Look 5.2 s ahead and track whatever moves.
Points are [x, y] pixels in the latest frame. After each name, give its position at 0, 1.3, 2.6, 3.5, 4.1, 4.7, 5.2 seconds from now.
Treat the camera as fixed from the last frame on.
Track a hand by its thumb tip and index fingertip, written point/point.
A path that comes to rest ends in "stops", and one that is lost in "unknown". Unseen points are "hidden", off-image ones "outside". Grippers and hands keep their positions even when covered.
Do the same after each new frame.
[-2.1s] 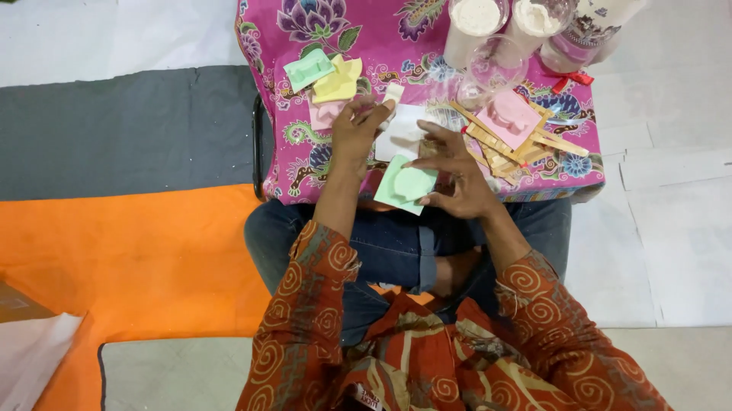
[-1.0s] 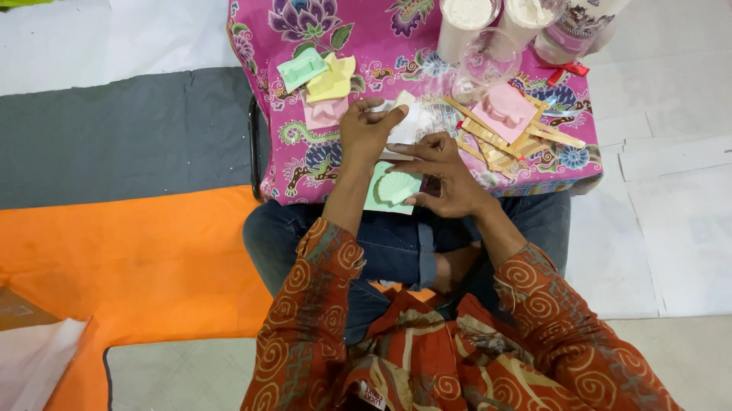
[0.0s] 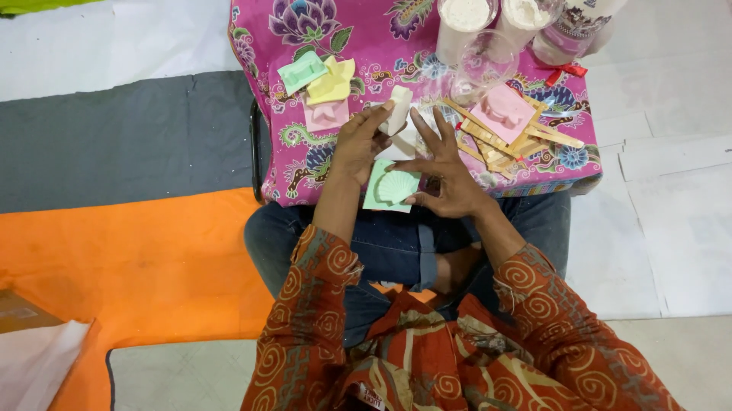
green shell-shaped mold: [392, 186] [394, 187] [436, 141] [436, 141] [441, 139] stops
left hand: [391, 106]/[384, 111] [388, 105]/[380, 109] [402, 130]/[388, 93] [400, 137]/[381, 95] [406, 138]/[378, 99] [407, 142]/[383, 94] [401, 137]/[383, 96]
right hand: [400, 203]/[390, 168] [403, 203]/[391, 168] [449, 160]/[438, 123] [450, 158]/[439, 123] [452, 155]/[443, 122] [460, 154]/[450, 124] [460, 155]/[449, 126]

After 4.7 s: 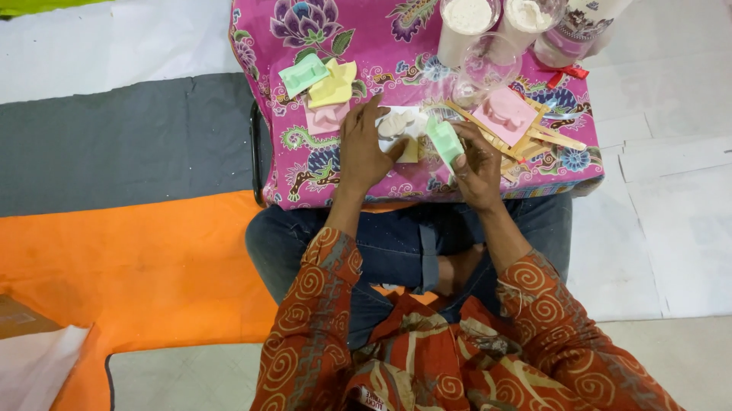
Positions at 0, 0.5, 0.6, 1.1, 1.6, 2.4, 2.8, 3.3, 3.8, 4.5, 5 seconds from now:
left hand: [405, 144]/[381, 96] [400, 140]/[381, 99] [399, 139]/[382, 98] [400, 137]/[387, 99] [401, 139]/[385, 99] [367, 117]/[361, 98] [374, 118]/[359, 100] [402, 141]/[379, 98] [399, 137]/[381, 98] [399, 139]/[381, 99] [406, 146]/[380, 99]

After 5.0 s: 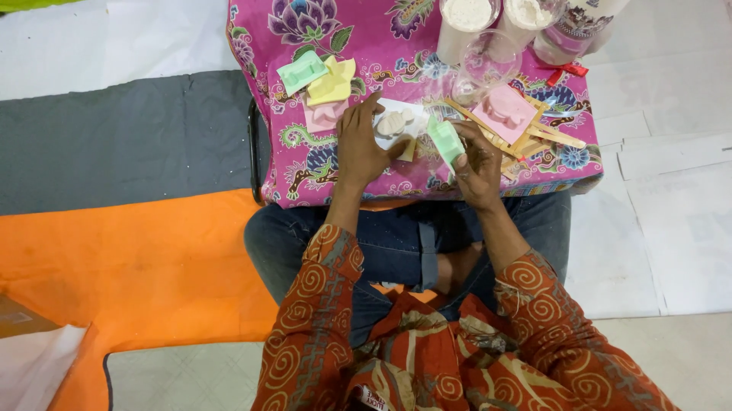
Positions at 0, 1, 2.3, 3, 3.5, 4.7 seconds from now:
left hand: [407, 143]/[381, 96] [404, 138]/[377, 91] [385, 143]/[374, 100] stops

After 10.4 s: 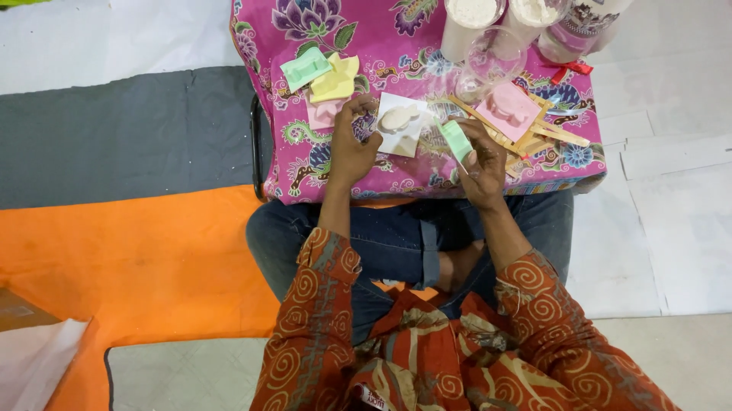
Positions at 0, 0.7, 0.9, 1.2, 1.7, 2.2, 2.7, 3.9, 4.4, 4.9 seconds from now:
green shell-shaped mold: [456, 140] [456, 139] [454, 140] [442, 140] [428, 138] [415, 140] [405, 152] [337, 153] stops
left hand: [377, 139]/[370, 98] [391, 134]/[384, 111] [392, 131]/[383, 112] [378, 131]/[376, 105] [390, 126]/[380, 112] [417, 158]/[397, 101] [410, 175]/[413, 138] [350, 166]/[327, 140] stops
right hand: [473, 153]/[453, 124] [472, 152]/[451, 124] [473, 153]/[451, 125] [454, 154]/[446, 124] [430, 156]/[442, 121] [420, 162]/[429, 126] [416, 171]/[418, 138] [426, 160]/[428, 142] [436, 194]/[441, 178] [518, 231]/[560, 210]

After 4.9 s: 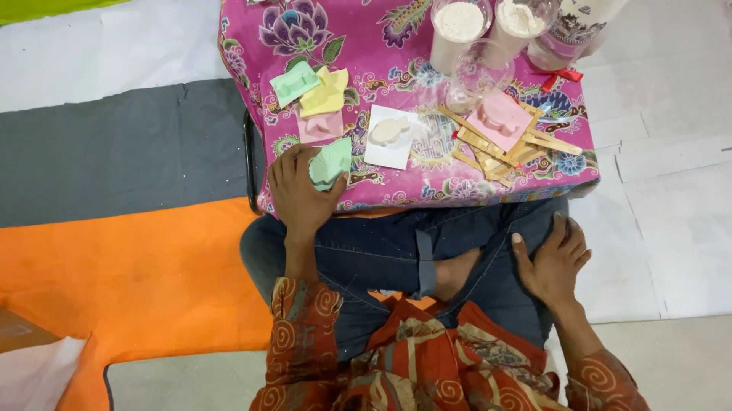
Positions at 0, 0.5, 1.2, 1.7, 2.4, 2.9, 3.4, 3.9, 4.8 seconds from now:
right hand: [514, 236]/[556, 214] [518, 219]/[566, 202] [539, 197]/[572, 189] [537, 198]/[569, 190] [555, 213]/[563, 208] [427, 167]/[433, 150] [420, 153]/[422, 152] [424, 155]/[428, 153] [489, 93]/[498, 83]

